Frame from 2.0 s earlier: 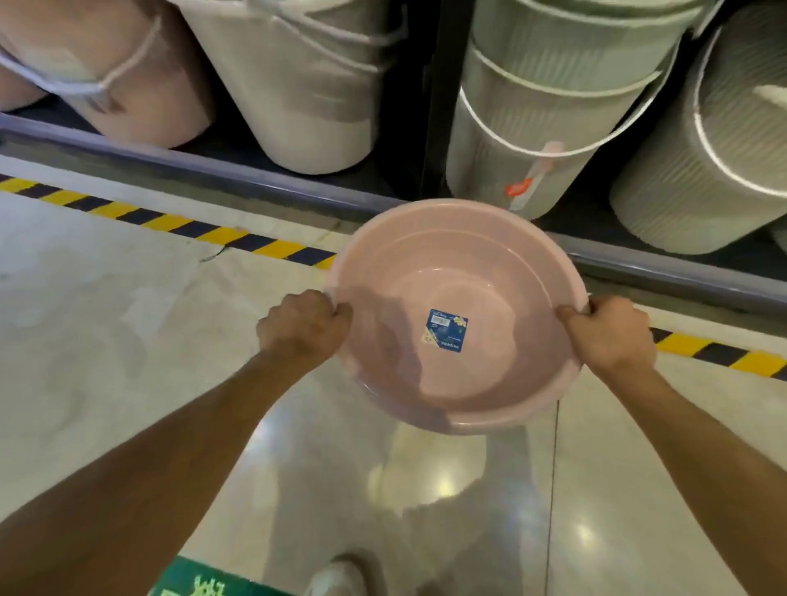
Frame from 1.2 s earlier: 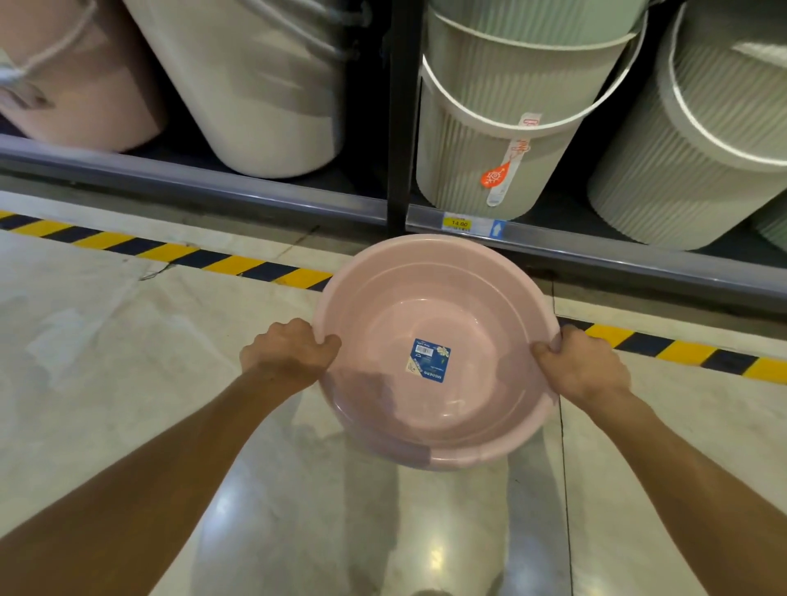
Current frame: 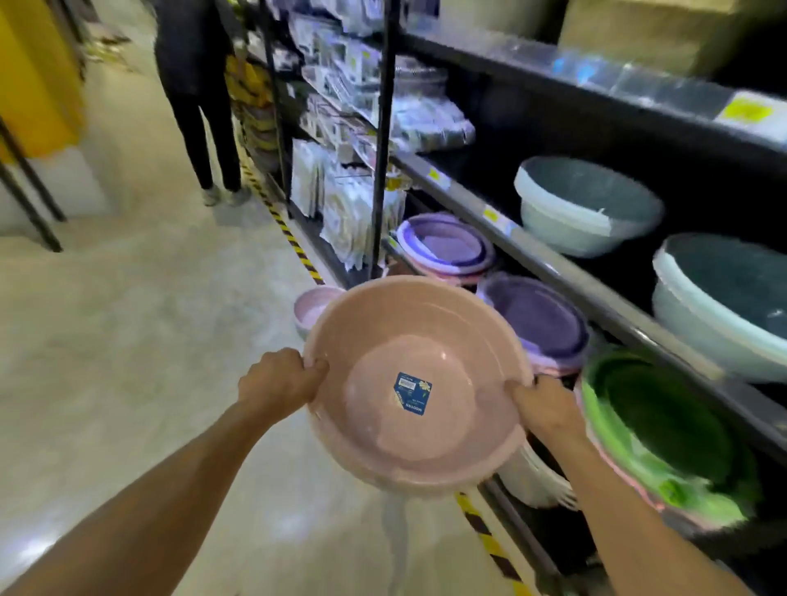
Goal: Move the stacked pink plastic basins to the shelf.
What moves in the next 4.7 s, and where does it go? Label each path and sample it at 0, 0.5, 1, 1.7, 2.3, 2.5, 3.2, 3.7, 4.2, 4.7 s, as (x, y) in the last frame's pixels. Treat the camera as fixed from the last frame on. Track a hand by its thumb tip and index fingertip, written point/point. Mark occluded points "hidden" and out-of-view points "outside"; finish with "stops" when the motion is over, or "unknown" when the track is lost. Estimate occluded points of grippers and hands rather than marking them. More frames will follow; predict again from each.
pink plastic basins with blue label: (418, 383) (315, 259) (306, 189) (294, 187) (309, 270) (313, 286) (319, 301) (318, 301) (317, 302) (306, 281)
stack of pink and pale blue basins: (317, 310) (317, 310) (317, 310) (317, 310) (317, 310) (317, 310) (317, 310) (317, 310) (308, 318) (297, 295)
left hand: (320, 361)/(299, 380) (218, 244)/(202, 278) (242, 175)/(229, 201) (250, 182)/(241, 193) (276, 267)/(270, 278) (281, 283)/(276, 293) (288, 299)/(283, 307) (293, 301)/(291, 309) (291, 304)/(291, 311) (277, 283)/(276, 292)
right hand: (507, 384)/(517, 393) (400, 239)/(415, 243) (364, 182)/(375, 191) (331, 187)/(342, 192) (338, 272)/(341, 274) (339, 289)/(342, 291) (346, 303)/(352, 304) (340, 305)/(345, 308) (338, 308)/(342, 312) (330, 285)/(332, 290)

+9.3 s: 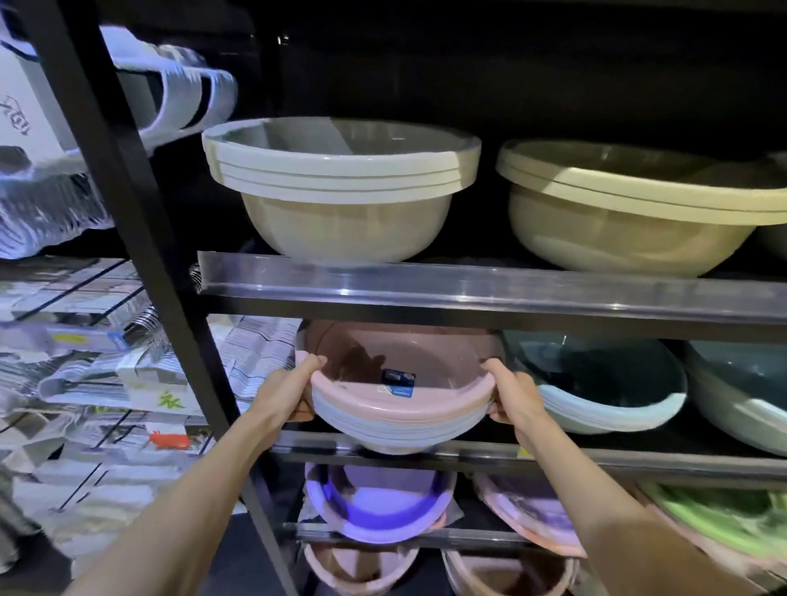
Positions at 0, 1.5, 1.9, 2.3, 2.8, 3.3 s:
pink plastic basins with blue label: (398, 369) (393, 349) (390, 355) (390, 351) (392, 341) (390, 342)
stack of pink and pale blue basins: (398, 434) (395, 415) (389, 421) (388, 414) (390, 396) (390, 395)
left hand: (325, 357)/(325, 384) (326, 358)/(327, 378) (358, 432)/(321, 374) (358, 412)/(319, 366) (362, 392)/(318, 376) (361, 392)/(317, 369)
right hand: (481, 361)/(485, 381) (476, 365)/(470, 374) (424, 431)/(464, 383) (419, 416)/(470, 374) (417, 398)/(456, 397) (419, 398)/(458, 394)

